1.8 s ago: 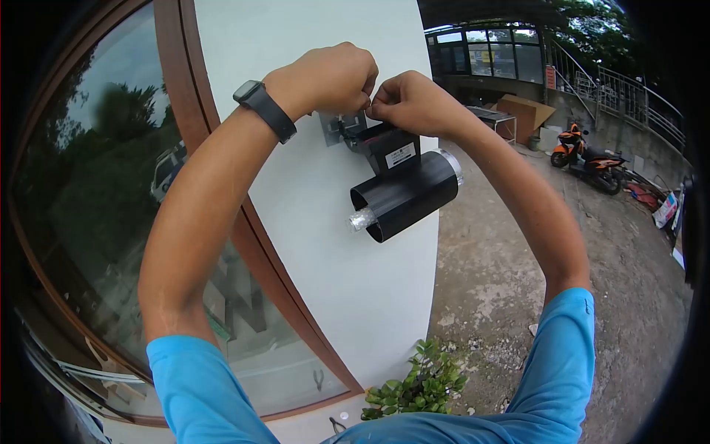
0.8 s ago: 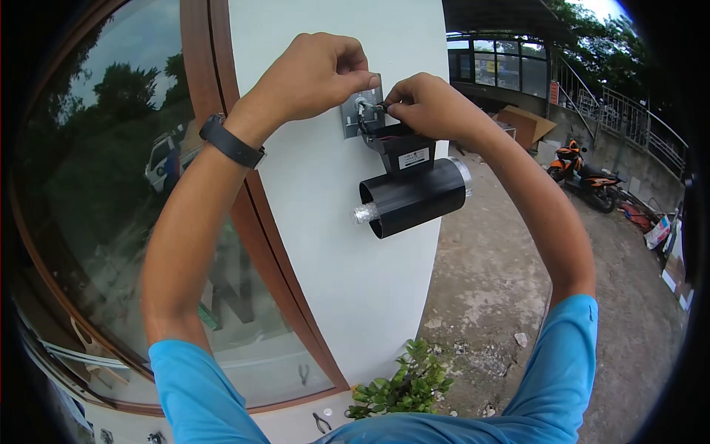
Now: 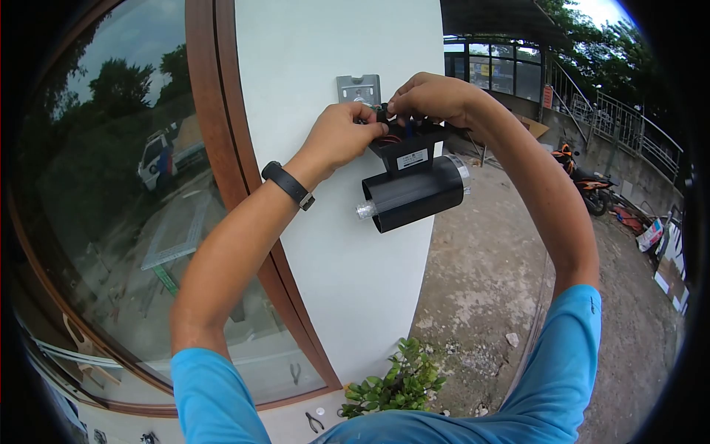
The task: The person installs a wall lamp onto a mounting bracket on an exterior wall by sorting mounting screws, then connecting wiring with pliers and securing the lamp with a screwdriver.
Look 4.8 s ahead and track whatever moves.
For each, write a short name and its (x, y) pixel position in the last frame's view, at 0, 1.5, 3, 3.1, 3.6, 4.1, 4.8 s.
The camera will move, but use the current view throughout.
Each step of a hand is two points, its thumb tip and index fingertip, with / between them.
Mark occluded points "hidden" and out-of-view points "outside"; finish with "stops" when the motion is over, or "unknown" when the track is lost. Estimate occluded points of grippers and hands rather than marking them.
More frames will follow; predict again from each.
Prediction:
strip of black electrical tape: (383, 113) (377, 111) (380, 111) (381, 112) (379, 112) (365, 91) (380, 102)
left hand: (384, 128)/(379, 131) (370, 114)/(362, 129) (363, 88)/(350, 91) (362, 105)/(356, 106) (379, 118)/(372, 129) (372, 74)/(366, 87) (380, 38)/(363, 52)
right hand: (391, 111)/(393, 118) (394, 109)/(394, 113) (391, 109)/(390, 114) (391, 108)/(391, 119) (390, 108)/(391, 119) (397, 108)/(400, 108) (397, 104)/(396, 97)

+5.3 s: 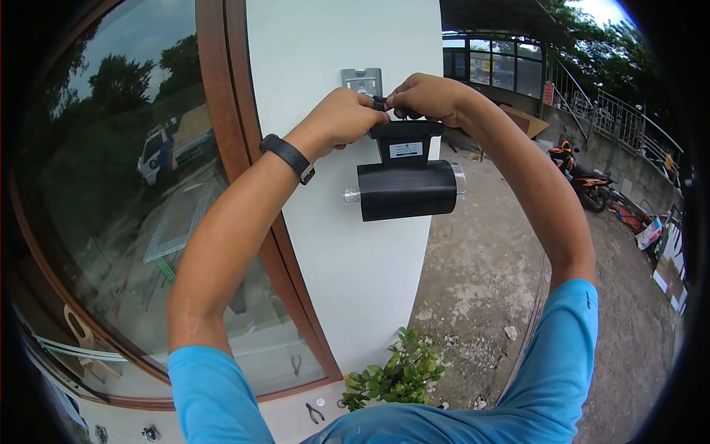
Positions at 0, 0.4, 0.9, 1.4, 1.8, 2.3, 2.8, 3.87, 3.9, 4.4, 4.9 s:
strip of black electrical tape: (379, 104) (369, 111) (384, 86) (383, 101) (380, 105) (380, 105) (367, 111) (382, 99) stops
left hand: (385, 117)/(383, 121) (360, 110)/(353, 121) (389, 67)/(385, 76) (359, 85)/(348, 83) (372, 113)/(368, 115) (377, 109)/(372, 115) (356, 121)/(349, 130) (373, 57)/(371, 54) (366, 63)/(367, 60) (361, 83)/(359, 77) (382, 120)/(368, 117)
right hand: (385, 104)/(388, 114) (391, 103)/(396, 105) (398, 103)/(399, 101) (396, 99)/(401, 93) (389, 104)/(389, 109) (386, 106)/(389, 117) (386, 107)/(388, 111) (394, 104)/(402, 105) (395, 104)/(402, 105) (391, 103)/(395, 108) (390, 101)/(396, 108)

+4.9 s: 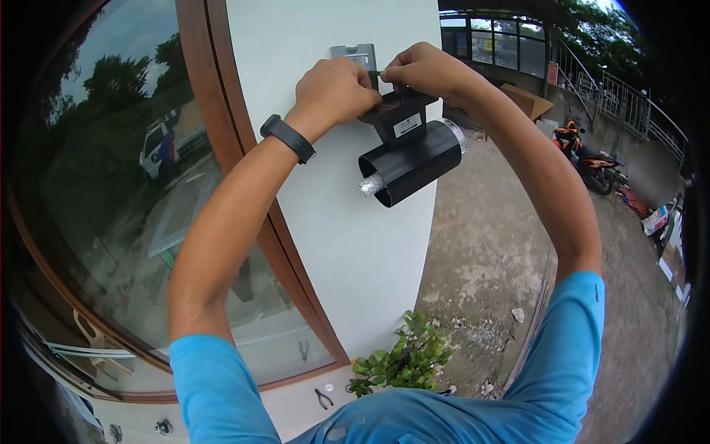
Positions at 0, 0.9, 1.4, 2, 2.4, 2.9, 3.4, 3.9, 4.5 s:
strip of black electrical tape: (374, 79) (375, 79) (370, 83) (376, 76) (375, 73) (378, 82) (375, 81) (389, 63) hidden
left hand: (377, 98)/(362, 96) (359, 92)/(353, 87) (347, 78)/(347, 74) (383, 57)/(381, 51) (363, 64)/(367, 57) (355, 83)/(355, 81) (363, 81)/(370, 76) (382, 63)/(378, 58) (376, 77)/(372, 75)

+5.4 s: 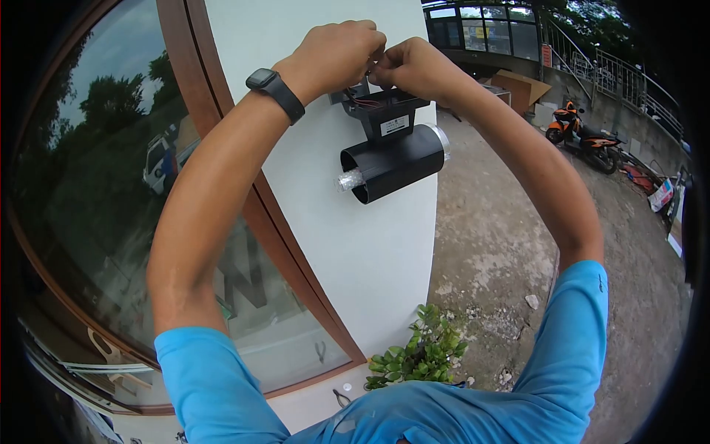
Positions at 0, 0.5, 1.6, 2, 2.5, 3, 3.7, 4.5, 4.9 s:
black cylindrical wall lamp: (393, 157) (396, 157) (381, 172) stops
roll of black electrical tape: hidden hidden (362, 386) (362, 386) (361, 389) (313, 406) (338, 367) (321, 396) (315, 393)
left hand: (362, 57)/(364, 57) (364, 73)/(366, 70) (339, 393)/(338, 393) (359, 425)/(361, 426) (380, 418)/(382, 417) (312, 413)/(311, 407) (328, 370)/(328, 372) (279, 402)/(282, 404) (277, 415)/(280, 416)
right hand: (375, 81)/(381, 81) (372, 80)/(381, 82) (415, 257)/(416, 246) (371, 418)/(373, 415) (361, 393)/(363, 389) (326, 398)/(319, 405) (346, 379)/(338, 361) (331, 396)/(319, 382) (319, 392)/(317, 389)

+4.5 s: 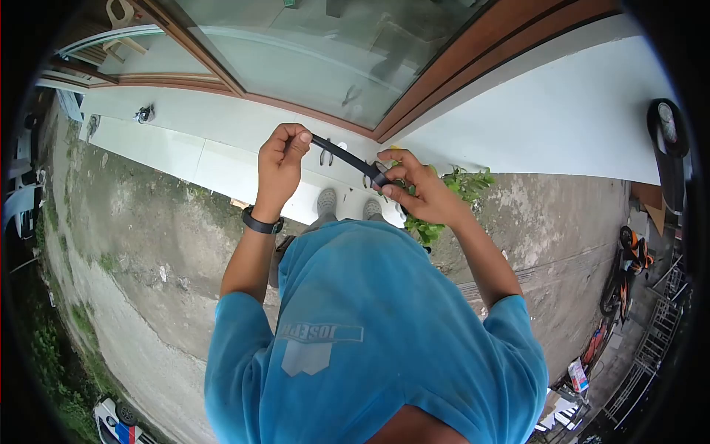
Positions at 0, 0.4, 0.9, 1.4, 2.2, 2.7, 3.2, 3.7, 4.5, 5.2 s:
roll of black electrical tape: (380, 178) (371, 163) hidden hidden (396, 152) (387, 143) (411, 128) (394, 130) (387, 112) (344, 150)
strip of black electrical tape: (338, 152) (323, 156) hidden hidden hidden (357, 134) (371, 130) (335, 137) (370, 106) (315, 149)
left hand: (316, 138)/(315, 142) (286, 149)/(287, 151) (373, 164)/(376, 138) (405, 170)/(406, 155) (383, 163)/(379, 138) (360, 148)/(366, 134) (346, 135)/(344, 133) (328, 131)/(335, 125) (366, 111)/(371, 106) (367, 147)/(365, 150)
right hand: (386, 184)/(388, 153) (371, 163)/(371, 157) (384, 164)/(372, 148) (421, 181)/(416, 170) (401, 170)/(390, 138) (390, 158)/(384, 128) (406, 142)/(404, 116) (391, 131)/(388, 126) (386, 114)/(386, 104) (378, 150)/(385, 147)

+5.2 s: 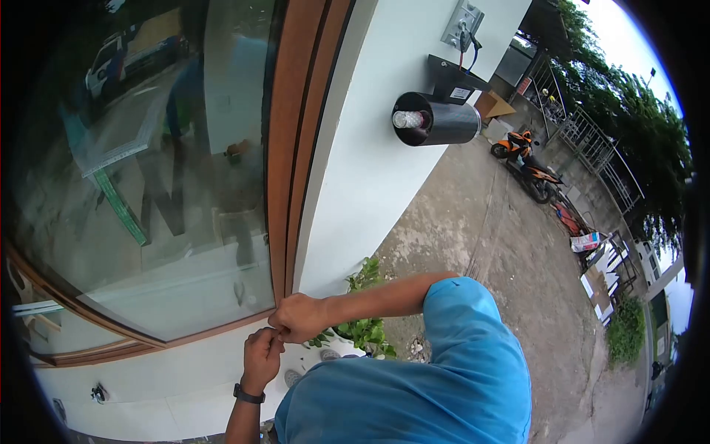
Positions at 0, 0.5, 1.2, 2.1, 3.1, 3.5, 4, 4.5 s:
roll of black electrical tape: (270, 341) (269, 353) (255, 347) hidden hidden hidden hidden hidden
strip of black electrical tape: (252, 357) (250, 378) (261, 362) (382, 170) (486, 44) (489, 36) (484, 26) (483, 33)
left hand: (279, 335)/(280, 337) (251, 383)/(252, 380) (262, 365)/(256, 364) (375, 166)/(374, 157) (491, 33)/(492, 31) (496, 28)/(501, 27) (489, 10)/(501, 8) (524, 17)/(526, 10)
right hand: (286, 332)/(288, 326) (269, 357)/(264, 350) (260, 356)/(259, 358) (480, 58)/(480, 57) (491, 51)/(486, 55) (493, 47)/(490, 50) (497, 50)/(494, 38) (494, 47)/(486, 43)

